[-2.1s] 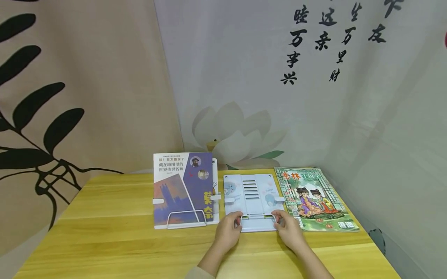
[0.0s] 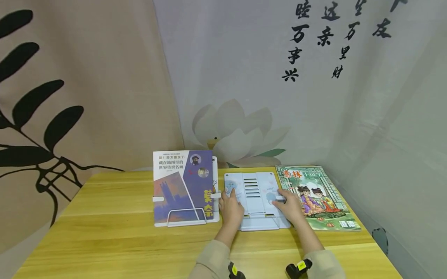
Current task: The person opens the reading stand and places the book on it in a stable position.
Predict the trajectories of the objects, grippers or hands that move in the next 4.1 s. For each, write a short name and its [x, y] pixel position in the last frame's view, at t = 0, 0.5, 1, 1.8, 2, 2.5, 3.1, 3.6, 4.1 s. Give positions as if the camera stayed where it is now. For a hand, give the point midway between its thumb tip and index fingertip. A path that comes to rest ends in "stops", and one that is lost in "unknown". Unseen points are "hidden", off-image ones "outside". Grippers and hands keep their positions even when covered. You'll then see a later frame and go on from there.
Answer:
light blue folding reading stand: [254, 200] [255, 199] [256, 197] [258, 195] [259, 195] [259, 195] [262, 196] [264, 200] [265, 202]
left hand: [232, 196] [233, 194] [234, 192] [232, 185] [228, 182] [226, 179] [234, 188] [247, 201] [253, 203]
right hand: [272, 194] [273, 194] [275, 192] [276, 187] [277, 185] [278, 180] [276, 171] [271, 166] [268, 162]

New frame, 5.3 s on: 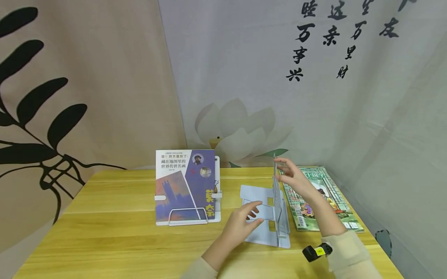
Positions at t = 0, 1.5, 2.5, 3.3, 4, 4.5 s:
left hand: [259, 210] [251, 221] [250, 220] [250, 220] [250, 216] [262, 210]
right hand: [271, 168] [275, 169] [260, 173] [253, 175] [253, 173] [253, 164]

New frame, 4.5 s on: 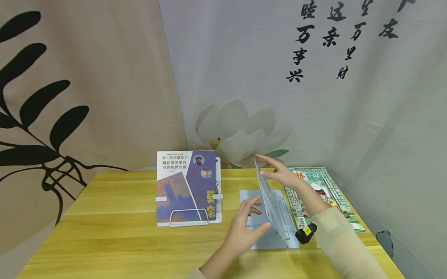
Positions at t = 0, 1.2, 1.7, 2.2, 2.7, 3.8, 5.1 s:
light blue folding reading stand: [270, 208] [265, 209] [262, 210] [263, 208] [260, 203] [256, 188] [256, 188]
left hand: [262, 210] [244, 202] [235, 195] [235, 190] [233, 180] [232, 165] [241, 186]
right hand: [254, 165] [259, 168] [268, 171] [273, 173] [276, 174] [273, 165] [287, 181]

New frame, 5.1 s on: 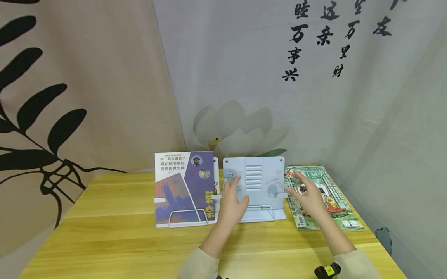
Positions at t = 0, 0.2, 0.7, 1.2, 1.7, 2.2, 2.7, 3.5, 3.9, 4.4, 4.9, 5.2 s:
green illustrated magazine: [322, 195] [322, 195] [322, 195] [319, 196] [319, 197] [318, 196] [318, 202] [318, 204] [319, 203] [324, 204] [327, 200] [324, 200]
left hand: [239, 186] [251, 194] [280, 215] [290, 218] [295, 215] [295, 214] [296, 220] [295, 222] [294, 221] [293, 222] [291, 217] [285, 207]
right hand: [285, 180] [293, 185] [317, 197] [333, 203] [335, 203] [334, 204] [334, 209] [334, 212] [333, 212] [340, 201] [349, 195] [347, 194]

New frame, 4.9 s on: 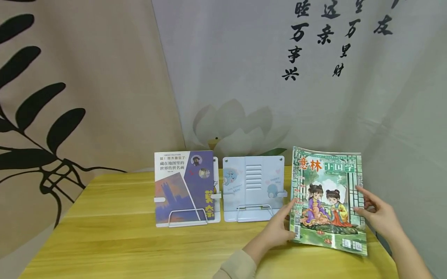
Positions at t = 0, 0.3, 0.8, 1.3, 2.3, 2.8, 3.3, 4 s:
green illustrated magazine: [328, 200] [324, 200] [313, 191] [291, 174] [263, 146] [257, 148] [257, 154] [256, 167]
left hand: [290, 216] [285, 207] [274, 192] [253, 175] [228, 146] [223, 148] [224, 154] [225, 166]
right hand: [349, 194] [347, 194] [339, 188] [316, 171] [286, 145] [278, 146] [277, 151] [276, 163]

